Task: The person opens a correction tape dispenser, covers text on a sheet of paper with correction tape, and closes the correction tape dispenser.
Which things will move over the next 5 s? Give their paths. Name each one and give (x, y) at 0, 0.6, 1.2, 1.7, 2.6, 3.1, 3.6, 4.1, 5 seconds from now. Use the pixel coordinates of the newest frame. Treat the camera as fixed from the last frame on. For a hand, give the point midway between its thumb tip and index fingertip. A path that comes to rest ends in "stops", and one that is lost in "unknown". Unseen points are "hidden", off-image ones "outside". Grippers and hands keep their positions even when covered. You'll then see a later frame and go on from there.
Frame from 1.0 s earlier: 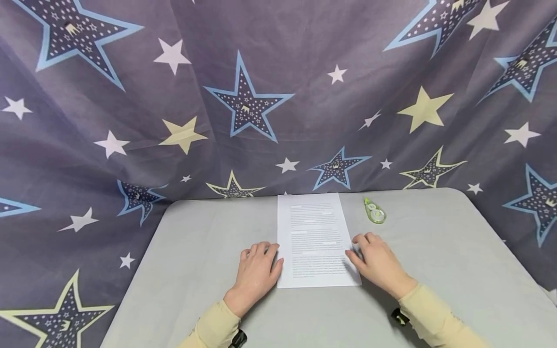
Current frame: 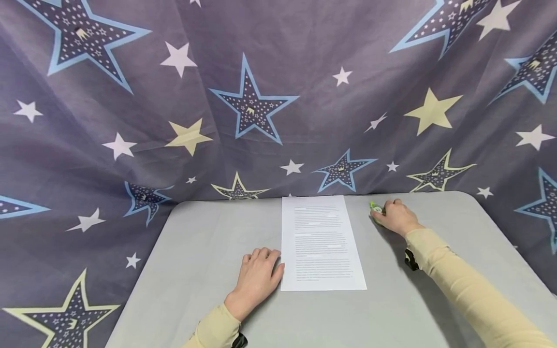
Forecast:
green correction tape dispenser: (377, 210) (378, 211) (381, 226) (374, 236) (347, 254) (328, 256) (322, 257) (319, 260) (316, 272)
left hand: (273, 258) (274, 258) (275, 258) (276, 259) (288, 259) (307, 259) (305, 261) (306, 267) (291, 262)
right hand: (372, 210) (373, 215) (375, 229) (369, 239) (340, 255) (321, 258) (317, 258) (309, 262) (309, 274)

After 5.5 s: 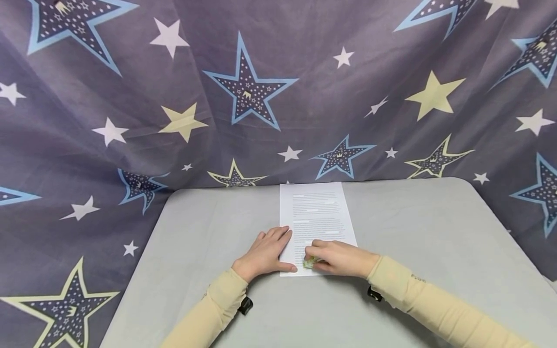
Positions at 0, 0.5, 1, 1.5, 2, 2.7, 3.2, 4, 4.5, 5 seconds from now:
green correction tape dispenser: (312, 261) (311, 261) (310, 262) (310, 263) (311, 262) (314, 262) (317, 262) (323, 262) stops
right hand: (305, 263) (304, 262) (305, 264) (305, 264) (306, 263) (309, 262) (312, 263) (317, 261) (320, 261) (322, 261)

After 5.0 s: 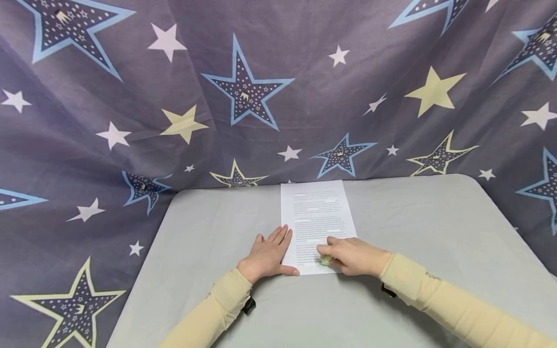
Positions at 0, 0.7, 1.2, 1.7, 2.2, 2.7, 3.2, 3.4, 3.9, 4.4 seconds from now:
green correction tape dispenser: (326, 260) (329, 259) (334, 259) (340, 258) (338, 253) (338, 245) (329, 255) (327, 260) (328, 268) (333, 270)
left hand: (287, 249) (287, 250) (287, 250) (288, 251) (288, 251) (305, 248) (315, 264) (313, 268) (310, 275) (309, 267)
right hand: (322, 260) (325, 258) (323, 259) (332, 259) (329, 252) (329, 244) (321, 255) (320, 258) (322, 265) (324, 268)

